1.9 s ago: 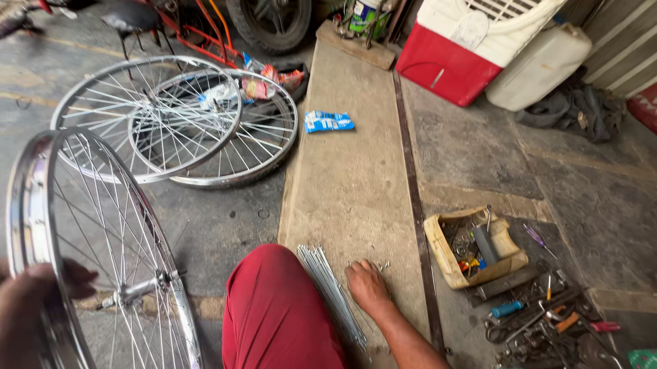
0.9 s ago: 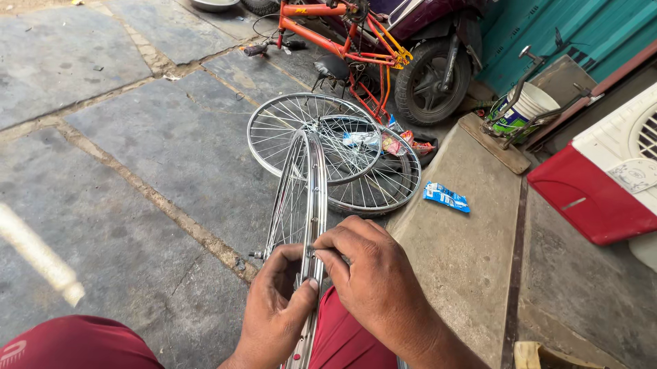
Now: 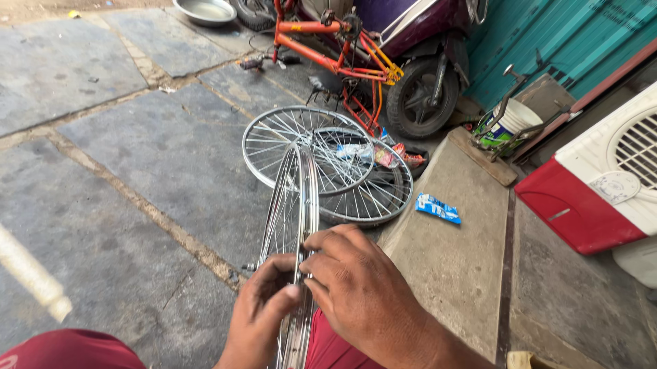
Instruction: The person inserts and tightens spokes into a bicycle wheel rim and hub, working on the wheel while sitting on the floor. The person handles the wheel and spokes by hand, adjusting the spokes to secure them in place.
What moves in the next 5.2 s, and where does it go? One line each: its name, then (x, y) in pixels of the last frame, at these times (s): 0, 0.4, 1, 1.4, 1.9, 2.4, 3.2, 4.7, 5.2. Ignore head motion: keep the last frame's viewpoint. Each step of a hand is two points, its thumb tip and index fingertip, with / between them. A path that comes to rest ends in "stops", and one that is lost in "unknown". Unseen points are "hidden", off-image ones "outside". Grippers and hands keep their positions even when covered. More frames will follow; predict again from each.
chrome spoked bicycle wheel: (291, 251) (286, 241) (282, 235) (284, 235) (284, 235) (285, 235) (284, 236) (270, 243) (276, 249)
left hand: (296, 289)/(304, 266) (289, 265)/(300, 253) (284, 256)/(301, 252) (283, 257)/(299, 247) (283, 255)/(299, 249) (281, 257)/(298, 243) (280, 261)/(298, 248) (266, 204)/(274, 191) (279, 263)/(279, 241)
right hand: (305, 279)/(307, 264) (301, 274)/(300, 260) (292, 270)/(287, 255) (292, 271)/(296, 258) (293, 271)/(291, 257) (296, 269)/(295, 257) (297, 273)/(295, 261) unknown

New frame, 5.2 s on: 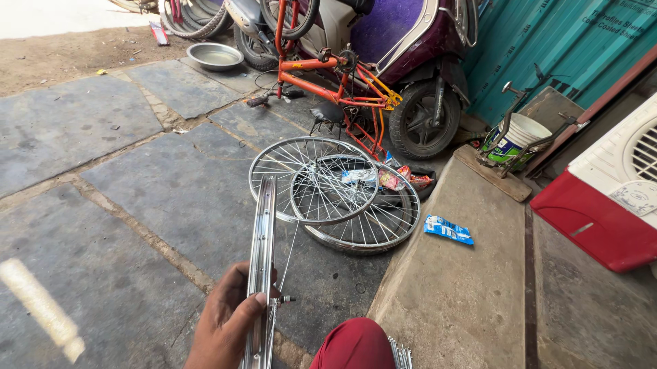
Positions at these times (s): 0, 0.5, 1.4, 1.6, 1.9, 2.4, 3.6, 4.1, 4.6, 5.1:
chrome spoked bicycle wheel: (262, 282) (270, 281) (277, 289) (278, 291) (280, 284) (272, 272) (275, 273) stops
left hand: (264, 297)/(267, 273) (274, 300)/(274, 280) (301, 310)/(304, 280) (302, 311)/(306, 280) (287, 290)/(301, 279) (279, 278)/(297, 262) (281, 274)/(300, 261) stops

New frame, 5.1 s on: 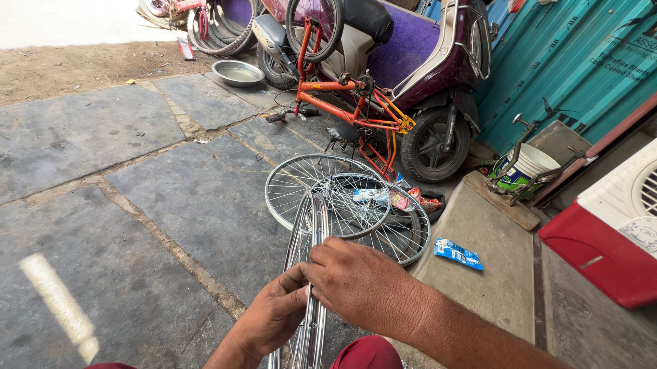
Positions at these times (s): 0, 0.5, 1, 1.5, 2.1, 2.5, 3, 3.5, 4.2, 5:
chrome spoked bicycle wheel: (305, 285) (300, 294) (268, 303) (274, 307) (276, 309) (280, 311) (290, 310) (283, 311) (284, 309) (310, 311)
left hand: (309, 282)/(325, 274) (297, 283)/(314, 277) (263, 205)/(270, 218) (271, 209)/(277, 219) (279, 204)/(281, 215) (273, 225)/(288, 231) (270, 277)/(279, 270) (254, 283)/(265, 273) (265, 290)/(275, 274) (317, 315)/(317, 303)
right hand: (313, 292)/(320, 283) (304, 294)/(309, 283) (309, 264)/(312, 269) (279, 284)/(278, 261) (289, 255)/(293, 253) (305, 269)/(306, 276) (292, 276)/(291, 257) (287, 252)/(292, 246) outside (375, 312)/(374, 299)

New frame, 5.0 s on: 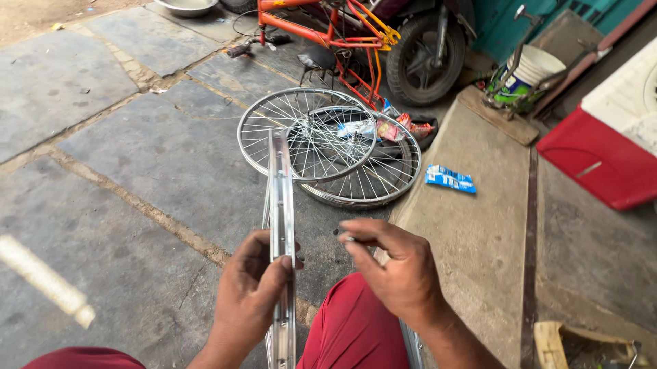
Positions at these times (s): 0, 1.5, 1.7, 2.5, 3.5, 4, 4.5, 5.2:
chrome spoked bicycle wheel: (280, 256) (269, 246) (267, 247) (269, 250) (269, 247) (272, 247) (274, 244) (276, 243)
left hand: (287, 260)/(289, 246) (272, 245)/(289, 227) (270, 243)/(292, 226) (274, 246)/(292, 231) (273, 243)/(292, 231) (274, 242)/(294, 226) stops
right hand: (354, 249)/(352, 234) (271, 260)/(271, 239) (272, 259)/(273, 238) (269, 265)/(269, 241) (271, 261)/(277, 244) stops

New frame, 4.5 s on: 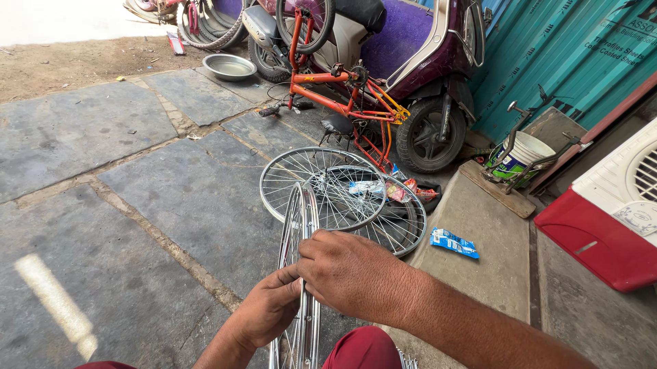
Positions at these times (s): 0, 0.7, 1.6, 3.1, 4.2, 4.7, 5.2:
chrome spoked bicycle wheel: (298, 282) (299, 281) (280, 287) (275, 304) (291, 295) (307, 310) (304, 305)
left hand: (303, 277)/(319, 269) (303, 279)/(317, 268) (270, 269)/(284, 263) (254, 257)/(267, 246) (275, 270)/(281, 254) (311, 302)/(312, 281) (320, 306)/(321, 282)
right hand: (310, 291)/(313, 278) (308, 291)/(312, 278) (288, 287)/(284, 272) (268, 250)/(272, 246) outside (377, 302)/(378, 294) (321, 277)/(328, 272)

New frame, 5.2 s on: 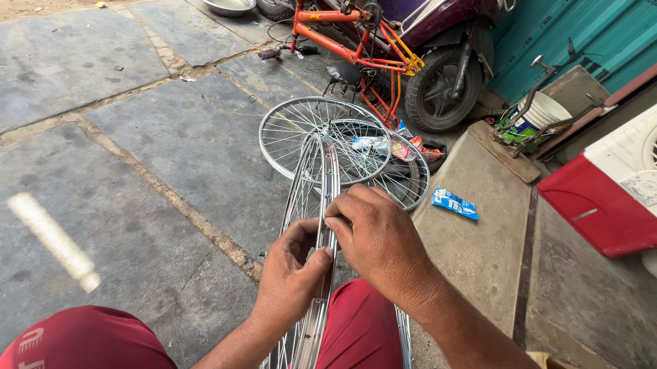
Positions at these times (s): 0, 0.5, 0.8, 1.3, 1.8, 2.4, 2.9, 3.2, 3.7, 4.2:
chrome spoked bicycle wheel: (308, 251) (307, 253) (303, 245) (302, 226) (301, 224) (301, 227) stops
left hand: (326, 253)/(327, 230) (325, 253)/(328, 229) (306, 230)/(318, 222) (311, 222)/(325, 210) (311, 221)/(327, 210) (312, 222)/(330, 212) (311, 220)/(326, 210) (313, 218)/(331, 211) (312, 220)/(328, 210) (311, 225)/(327, 212)
right hand: (329, 223)/(336, 219) (325, 229)/(333, 221) (321, 232)/(326, 222) (314, 231)/(319, 214) (316, 230)/(316, 214) (315, 238)/(322, 219) (316, 232)/(318, 216) (321, 232)/(326, 218) (318, 234)/(323, 220) (312, 236)/(318, 223)

